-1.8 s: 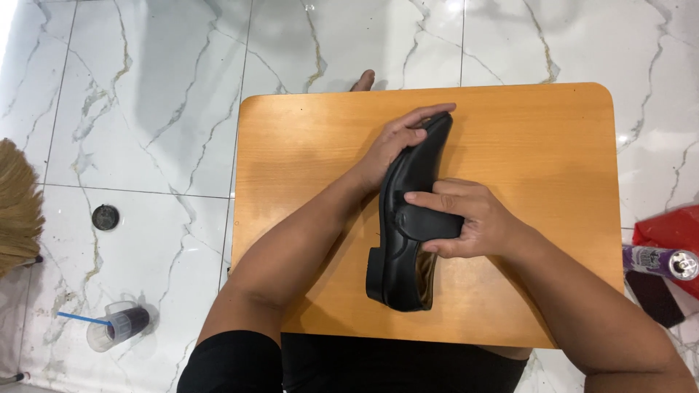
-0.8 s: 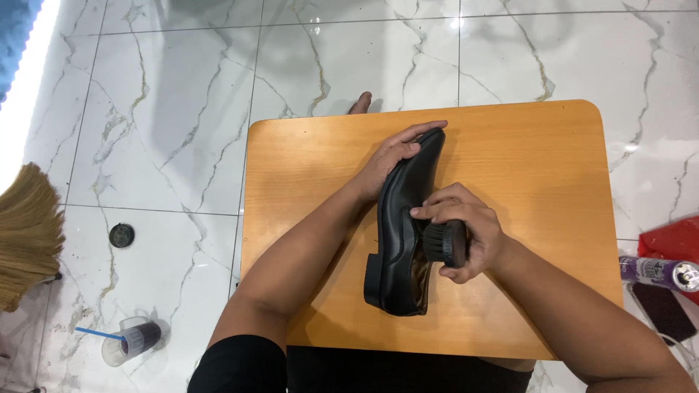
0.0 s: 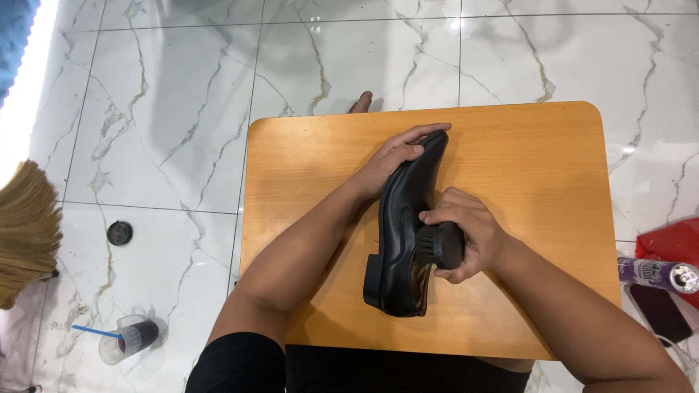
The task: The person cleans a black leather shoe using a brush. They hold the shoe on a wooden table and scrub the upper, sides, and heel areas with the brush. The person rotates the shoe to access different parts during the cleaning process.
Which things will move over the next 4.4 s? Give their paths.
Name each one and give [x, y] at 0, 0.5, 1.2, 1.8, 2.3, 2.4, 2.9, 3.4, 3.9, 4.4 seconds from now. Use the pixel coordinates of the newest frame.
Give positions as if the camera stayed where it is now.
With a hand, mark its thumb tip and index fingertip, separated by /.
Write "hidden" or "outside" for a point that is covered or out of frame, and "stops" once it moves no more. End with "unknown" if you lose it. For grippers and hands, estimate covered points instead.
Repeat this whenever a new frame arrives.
black leather shoe: [404, 222] [403, 220] [405, 218] [408, 205] [407, 186] stops
black shoe brush: [441, 245] [437, 203] [460, 157] [445, 172] [445, 180] stops
left hand: [418, 146]/[440, 124] [416, 144]/[439, 122] [432, 160]/[444, 138] [417, 131]/[425, 107] [394, 110]/[401, 93] [395, 109]/[402, 93] [388, 102]/[408, 91] stops
right hand: [431, 274]/[425, 220] [422, 225]/[431, 168] [446, 168]/[466, 120] [435, 191]/[443, 135] [456, 193]/[440, 148] [455, 191]/[441, 148] [437, 198]/[442, 153] stops

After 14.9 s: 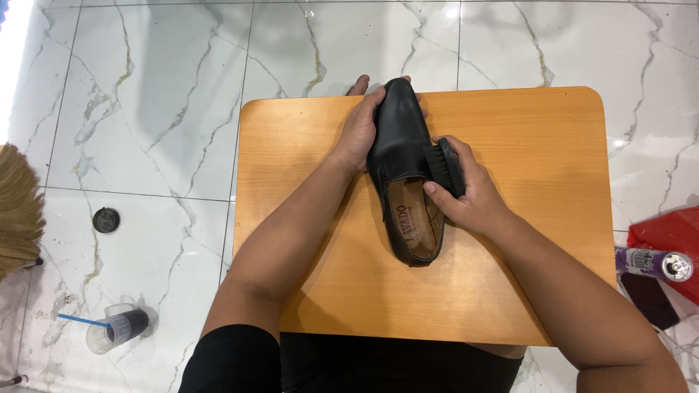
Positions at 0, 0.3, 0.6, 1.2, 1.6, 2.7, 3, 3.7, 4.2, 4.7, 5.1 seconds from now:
black leather shoe: [404, 172] [404, 173] [404, 172] [404, 176] [400, 204] stops
black shoe brush: [444, 167] [444, 167] [445, 167] [441, 173] [432, 206] [419, 223] [418, 215] [425, 195] [417, 233] [424, 204] [430, 193]
left hand: [383, 89]/[404, 76] [384, 90]/[405, 75] [384, 90]/[405, 77] [388, 92]/[411, 75] [409, 115]/[435, 95] [411, 115]/[440, 112] stops
right hand: [430, 182]/[437, 138] [431, 184]/[438, 140] [432, 183]/[438, 140] [440, 188]/[434, 145] [431, 229]/[411, 170] [414, 246]/[400, 199] [411, 235]/[399, 188] [414, 209]/[410, 165] [411, 256]/[394, 209] [415, 218]/[406, 176] [420, 205]/[413, 164]

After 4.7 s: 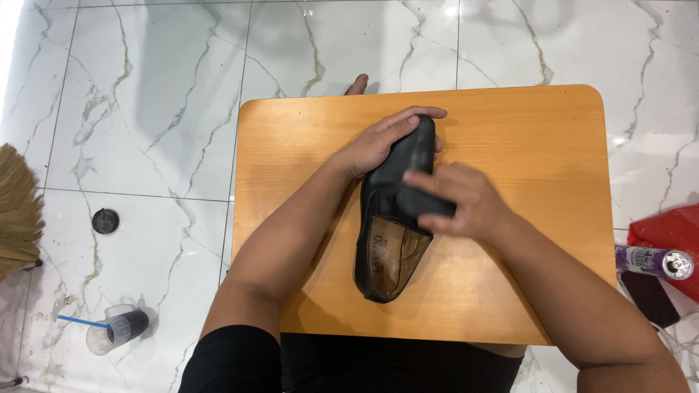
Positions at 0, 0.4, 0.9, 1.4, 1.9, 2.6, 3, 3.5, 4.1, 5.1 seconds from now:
black shoe brush: [425, 203] [430, 192] [427, 189] [418, 221] [425, 202] [420, 214] [427, 197] [429, 189] [432, 182] [431, 189]
right hand: [416, 218]/[407, 175] [420, 204]/[414, 163] [416, 205]/[413, 160] [410, 245]/[395, 198] [418, 217]/[408, 174] [415, 234]/[401, 189] [419, 215]/[408, 170] [416, 203]/[413, 158] [421, 197]/[420, 153] [418, 204]/[414, 160]

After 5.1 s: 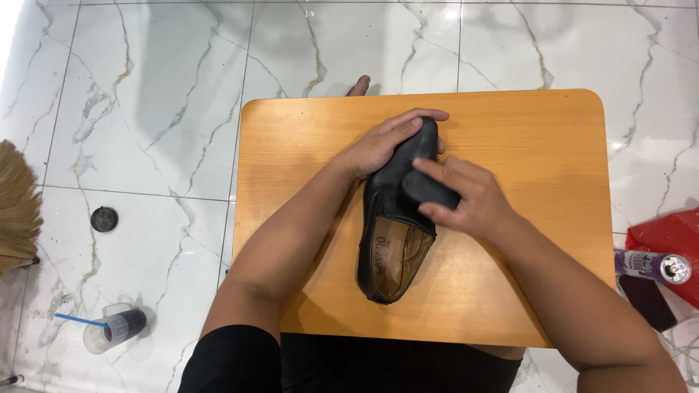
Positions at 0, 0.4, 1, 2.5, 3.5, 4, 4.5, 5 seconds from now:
black shoe brush: [431, 191] [426, 205] [430, 198] [430, 191] [430, 191] [429, 191] [430, 190] [424, 198]
right hand: [418, 206]/[415, 161] [418, 222]/[408, 177] [419, 213]/[413, 168] [421, 204]/[415, 162] [420, 204]/[414, 163] [421, 203]/[414, 162] [420, 205]/[414, 162] [414, 214]/[408, 170]

